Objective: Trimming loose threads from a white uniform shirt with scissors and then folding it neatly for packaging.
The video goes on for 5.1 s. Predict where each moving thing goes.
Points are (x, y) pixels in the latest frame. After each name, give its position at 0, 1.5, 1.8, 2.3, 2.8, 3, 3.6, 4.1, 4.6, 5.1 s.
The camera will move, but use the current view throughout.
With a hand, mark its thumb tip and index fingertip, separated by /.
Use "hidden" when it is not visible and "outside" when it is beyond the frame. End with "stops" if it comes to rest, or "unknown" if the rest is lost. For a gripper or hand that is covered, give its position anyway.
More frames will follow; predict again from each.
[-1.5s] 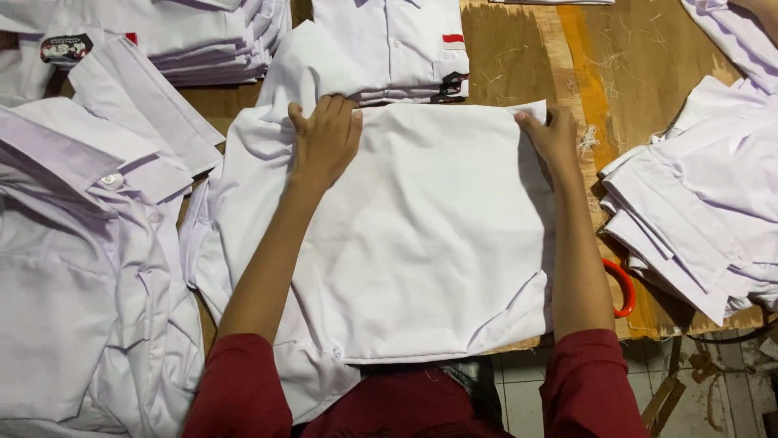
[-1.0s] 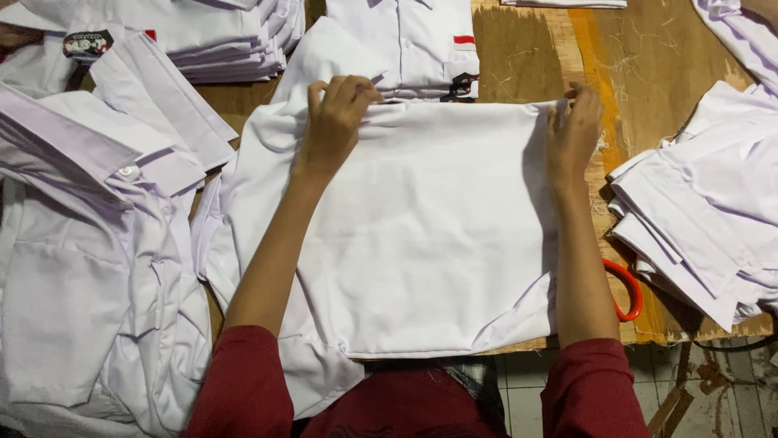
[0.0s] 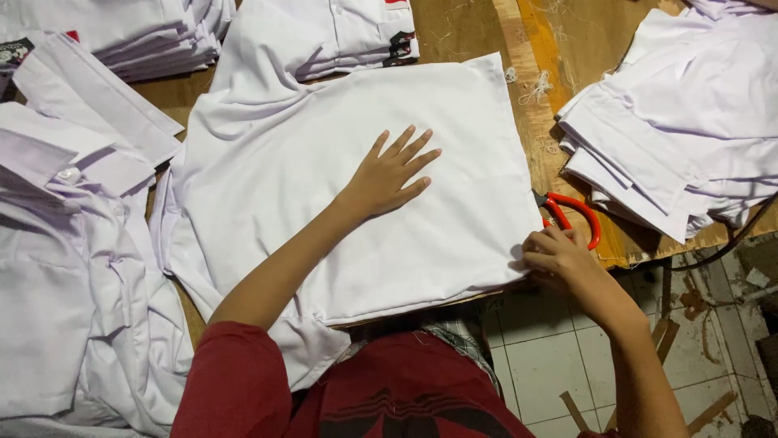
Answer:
right hand: (527, 281)/(523, 274) (435, 301)/(431, 293) (468, 287)/(465, 286) (473, 306)/(471, 296) (473, 312)/(474, 313) (491, 316)/(497, 322) (470, 322)/(470, 315) (530, 276)/(543, 256) (532, 283)/(553, 268) (501, 299)/(500, 282)

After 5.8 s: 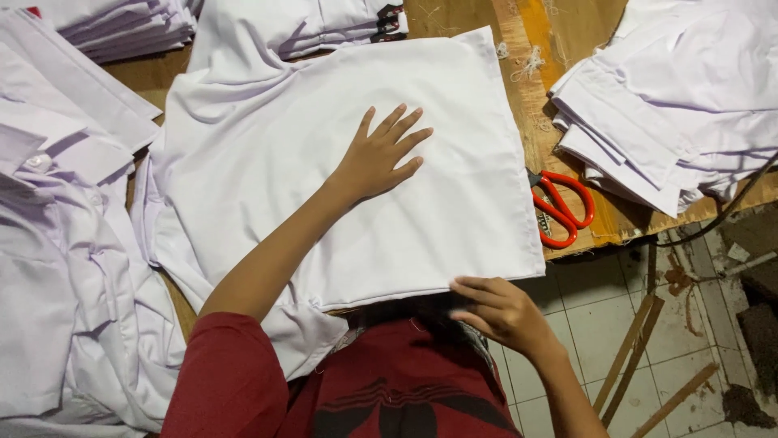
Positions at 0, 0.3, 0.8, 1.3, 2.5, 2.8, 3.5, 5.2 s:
white short-sleeved uniform shirt: (348, 183) (349, 181) (350, 181) (379, 186) (391, 196) (388, 194) (381, 191) (395, 192)
left hand: (419, 160)/(429, 134) (421, 160)/(431, 134) (371, 148)/(382, 129) (200, 129)/(183, 122) (212, 98)/(202, 100) (189, 90)/(198, 116) (216, 102)/(201, 93) (213, 87)/(227, 96)
right hand: (459, 308)/(470, 309) (462, 295)/(460, 288) (511, 131)/(528, 133) (537, 92)/(550, 101) (300, 32)/(309, 38) (313, 41)/(314, 31) (317, 35)/(322, 16) (313, 175)/(288, 175)

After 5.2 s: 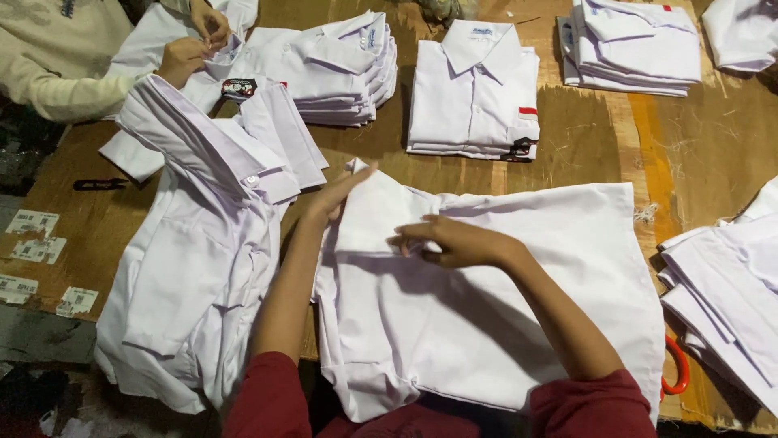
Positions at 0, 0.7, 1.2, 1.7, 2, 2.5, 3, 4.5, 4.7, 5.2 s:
white short-sleeved uniform shirt: (484, 292) (486, 296) (480, 298) (480, 300) (476, 298) (474, 300) (468, 301) (464, 299) (468, 301) (470, 305)
left hand: (370, 162)/(372, 168) (371, 183)/(364, 176) (376, 184)/(364, 174) (361, 198)/(329, 180) (488, 238)/(490, 246) (464, 197)/(466, 208) (459, 219)/(466, 222) (463, 224)/(467, 220) (463, 217)/(469, 218) (461, 255)/(475, 255)
right hand: (426, 257)/(407, 250) (559, 201)/(552, 197) (583, 216)/(584, 217) (615, 264)/(633, 241) (643, 246)/(638, 244) (611, 259)/(633, 235) (632, 230)/(634, 231) (616, 256)/(636, 268) (638, 251)/(646, 257) (623, 256)/(652, 241)

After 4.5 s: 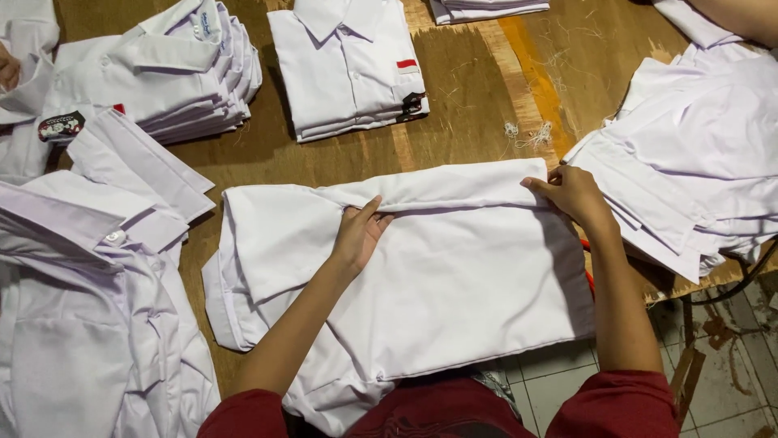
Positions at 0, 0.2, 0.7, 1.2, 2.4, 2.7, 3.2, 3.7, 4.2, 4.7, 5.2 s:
white short-sleeved uniform shirt: (404, 274) (407, 274) (413, 274) (418, 275) (420, 273) (417, 275) (414, 276) (419, 273) (427, 256) stops
left hand: (379, 200)/(382, 193) (374, 195)/(381, 192) (381, 237)/(397, 229) (244, 214)/(249, 226) (243, 221)/(225, 215) (243, 234)/(222, 227) (251, 232)/(206, 216) (337, 194)/(321, 192) (346, 189)/(335, 167) (236, 195)/(243, 186) (235, 216)/(241, 213)
right hand: (524, 184)/(545, 188) (542, 172)/(551, 175) (531, 180)/(552, 158) (363, 232)/(339, 209) (408, 220)/(381, 209) (410, 222)/(393, 218) (414, 221)/(399, 212) (428, 170)/(442, 167) (398, 179)/(383, 155) (346, 196)/(340, 190) (242, 192)/(260, 194)

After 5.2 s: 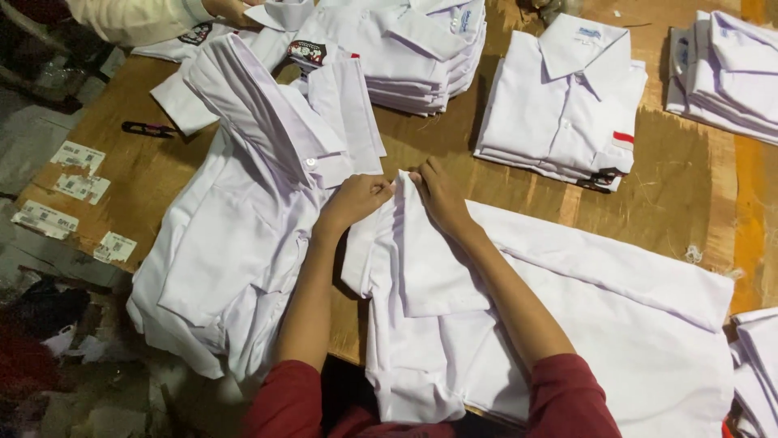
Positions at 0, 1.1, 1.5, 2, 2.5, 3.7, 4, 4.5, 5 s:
white short-sleeved uniform shirt: (537, 322) (541, 317) (542, 315) (540, 316) (536, 319) (536, 321) (533, 322) (522, 318) (518, 318)
left hand: (389, 191)/(391, 189) (394, 183)/(402, 165) (392, 175)/(398, 172) (411, 187)/(417, 179) (410, 185)/(418, 182) (400, 187)/(392, 192) (394, 184)/(389, 194) (391, 179)/(382, 193) (393, 177)/(384, 188)
right hand: (406, 174)/(416, 182) (404, 176)/(409, 175) (387, 200)/(404, 168) (407, 239)/(418, 203) (441, 319)/(421, 287) (437, 199)/(448, 195) (452, 206)/(475, 209) (604, 236)/(623, 257) (639, 262)/(665, 249)

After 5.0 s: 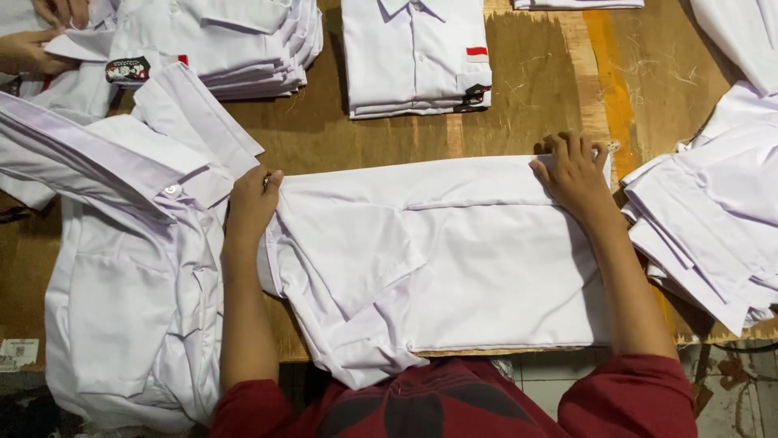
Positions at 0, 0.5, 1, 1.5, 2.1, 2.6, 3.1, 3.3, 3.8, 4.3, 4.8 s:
left hand: (278, 171)/(275, 185) (345, 198)/(351, 175) (333, 195)/(334, 173) (298, 188)/(305, 175) (308, 189)/(316, 175) (321, 205)/(316, 192) (316, 217)/(296, 169) (314, 207)/(298, 173) (313, 213)/(303, 186) (375, 226)/(364, 188) (325, 199)/(356, 192)
right hand: (530, 166)/(548, 146) (490, 204)/(487, 187) (416, 204)/(419, 200) (401, 263)/(392, 226) (351, 202)/(350, 198) (378, 156)/(382, 154) (389, 210)/(389, 180) (387, 209)/(382, 201) (386, 199)/(384, 192) (373, 229)/(357, 202) (384, 241)/(373, 228)

